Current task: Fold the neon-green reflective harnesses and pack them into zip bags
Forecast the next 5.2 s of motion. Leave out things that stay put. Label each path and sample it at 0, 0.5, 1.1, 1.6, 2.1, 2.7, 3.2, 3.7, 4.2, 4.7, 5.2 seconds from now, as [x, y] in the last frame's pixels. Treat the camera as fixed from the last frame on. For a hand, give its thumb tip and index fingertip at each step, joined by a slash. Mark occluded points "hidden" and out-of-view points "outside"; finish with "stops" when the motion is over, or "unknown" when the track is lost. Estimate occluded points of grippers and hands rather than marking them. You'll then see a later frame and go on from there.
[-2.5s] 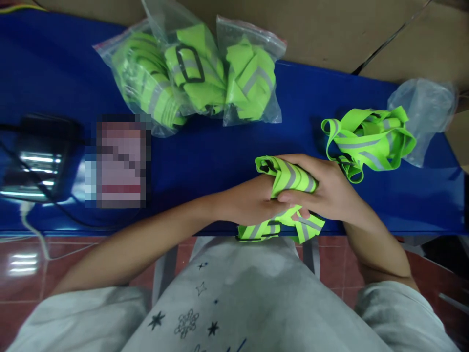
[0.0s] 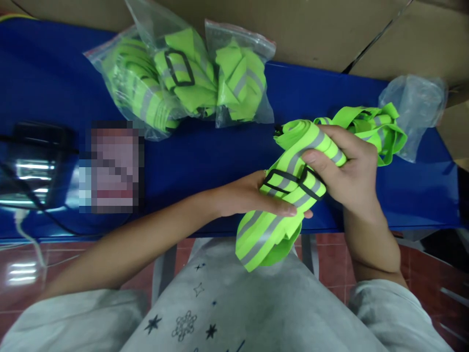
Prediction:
neon-green reflective harness: [289, 188] [294, 175] [287, 186] [288, 184] [278, 182] [284, 178] [292, 173] [295, 163] [289, 169] [302, 163] [291, 166]
left hand: [305, 217]/[309, 200] [308, 182]/[305, 164] [301, 209]/[298, 190] [297, 211]/[303, 205] [297, 198]/[299, 192] [296, 206]/[303, 184] [305, 219]/[296, 210] [297, 200]/[286, 205] [283, 215]/[284, 207] [285, 200]/[275, 195] [287, 196]/[278, 188]
right hand: [301, 157]/[302, 135] [340, 114]/[327, 136] [304, 158]/[307, 129] [313, 132]/[288, 152] [314, 148]/[285, 139] [279, 171]/[288, 126] [296, 159]/[304, 126] [307, 152]/[299, 143] [303, 155]/[296, 146] [321, 133]/[295, 146] [298, 145]/[289, 147]

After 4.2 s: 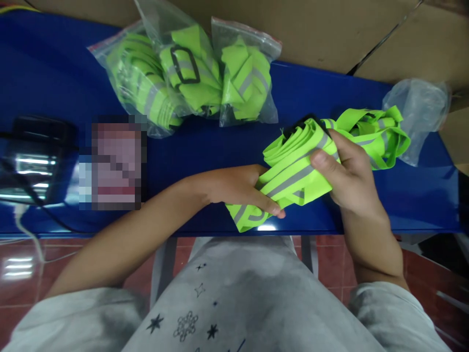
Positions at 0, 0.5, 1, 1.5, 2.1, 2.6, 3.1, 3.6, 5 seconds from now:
neon-green reflective harness: [293, 170] [306, 164] [295, 167] [288, 164] [283, 160] [289, 161] [297, 152] [296, 144] [294, 166]
left hand: [285, 217]/[286, 208] [288, 201]/[278, 196] [290, 197]/[280, 189] [290, 189]/[280, 185] [294, 194]/[279, 191] [290, 187]/[252, 186] [285, 173]/[269, 174] [290, 171]/[291, 141] [303, 187]/[306, 157]
right hand: [307, 157]/[300, 148] [327, 135]/[299, 147] [303, 147]/[293, 148] [315, 146]/[293, 143] [284, 160]/[285, 145] [296, 153]/[292, 143] [320, 135]/[305, 133] [313, 138]/[303, 130] [436, 100]/[437, 122]

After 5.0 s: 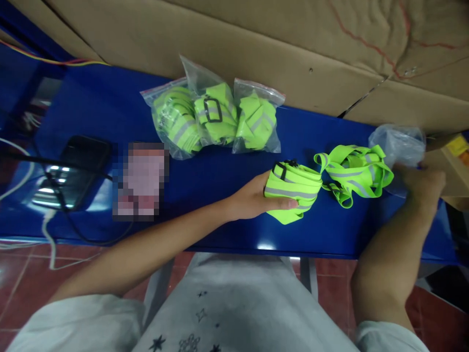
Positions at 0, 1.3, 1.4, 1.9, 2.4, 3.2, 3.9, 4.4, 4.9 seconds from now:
neon-green reflective harness: [292, 191] [292, 206] [289, 205] [284, 180] [283, 177] [280, 176] [280, 170] [279, 167] [278, 167]
clear zip bag: [398, 156] [295, 151] [294, 150] [367, 152] [330, 131] [333, 157] [335, 140] [329, 139] [313, 145]
left hand: [299, 209]/[302, 183] [305, 221]/[306, 199] [306, 217]/[306, 194] [297, 201]/[283, 151] [294, 195]/[275, 142] [261, 179]/[287, 151] [279, 183]/[271, 167] [280, 182]/[271, 162] [281, 184]/[270, 155]
right hand: [409, 140]/[413, 158] [310, 185]/[303, 180] [313, 185]/[305, 181] [310, 198]/[297, 192] [314, 186]/[308, 177] [296, 194]/[294, 195] [286, 191]/[286, 182] [283, 189]/[279, 177] [278, 193]/[269, 184]

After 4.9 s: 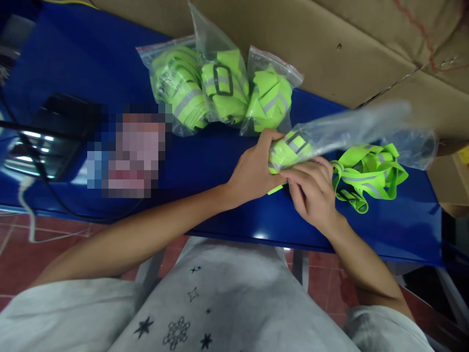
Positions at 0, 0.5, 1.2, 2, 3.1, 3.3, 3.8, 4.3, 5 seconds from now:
neon-green reflective harness: [290, 154] [293, 155] [279, 155] [278, 154] [284, 139] [283, 132] [304, 189] [287, 192] [261, 202]
clear zip bag: [337, 132] [298, 112] [272, 108] [273, 115] [284, 139] [287, 140] [308, 192] [288, 179] [266, 193]
left hand: [290, 174]/[283, 141] [295, 161]/[280, 149] [276, 125]/[300, 145] [282, 138]/[302, 146] [305, 161]/[317, 175] [315, 174]/[324, 186] [328, 290]/[335, 259] [296, 178]/[294, 160] [273, 167]/[273, 179]
right hand: [287, 183]/[281, 171] [284, 188]/[290, 161] [287, 188]/[284, 167] [301, 187]/[294, 167] [263, 200]/[287, 159] [271, 197]/[292, 155] [326, 217]/[322, 210] [329, 171]/[323, 153] [306, 181]/[305, 179]

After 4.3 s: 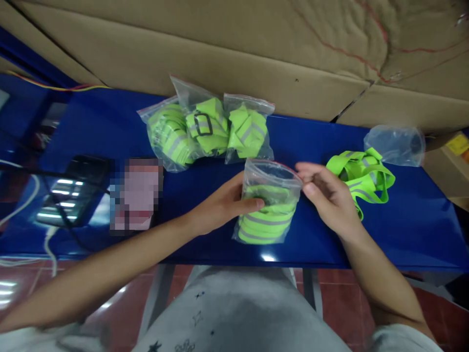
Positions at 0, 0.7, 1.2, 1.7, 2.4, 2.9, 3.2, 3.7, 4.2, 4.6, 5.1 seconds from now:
neon-green reflective harness: [266, 214] [248, 226] [244, 223] [234, 235] [230, 232] [224, 233] [228, 239] [225, 240] [227, 244] [224, 238] [223, 235]
clear zip bag: [267, 201] [252, 216] [248, 211] [238, 225] [238, 223] [234, 223] [238, 232] [236, 232] [238, 238] [234, 230] [232, 225]
left hand: [270, 201]/[272, 182] [253, 192]/[258, 201] [245, 174]/[258, 184] [254, 185]/[266, 196] [251, 183]/[265, 191] [253, 189]/[269, 198] [258, 199]/[272, 205] [257, 200]/[272, 200] [258, 206]/[273, 193] [254, 191]/[267, 194] [253, 186]/[265, 192]
right hand: [302, 190]/[298, 172] [289, 199]/[289, 196] [287, 196]/[285, 193] [274, 220]/[258, 203] [279, 241]/[273, 229] [284, 221]/[268, 204] [265, 225]/[269, 223] [273, 212]/[276, 212] [265, 216]/[268, 214] [268, 222]/[270, 221] [275, 221]/[272, 222]

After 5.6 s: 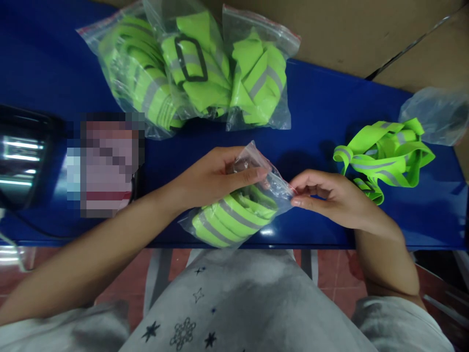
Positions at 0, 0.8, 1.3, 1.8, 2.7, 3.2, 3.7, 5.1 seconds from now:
neon-green reflective harness: [234, 214] [237, 211] [237, 208] [239, 206] [241, 208] [241, 208] [241, 208] [246, 212]
clear zip bag: [240, 199] [243, 195] [243, 193] [245, 191] [246, 192] [246, 192] [246, 192] [250, 196]
left hand: [272, 172]/[271, 174] [267, 166]/[269, 173] [266, 162]/[268, 173] [266, 158]/[268, 168] [268, 160]/[268, 174] [266, 160]/[267, 171] [269, 161]/[269, 172] [270, 164]/[272, 173]
right hand: [290, 205]/[288, 197] [292, 200]/[296, 196] [294, 196]/[298, 191] [297, 193]/[302, 191] [292, 186]/[297, 188] [290, 183]/[293, 185] [292, 185]/[293, 186] [288, 187]/[293, 188]

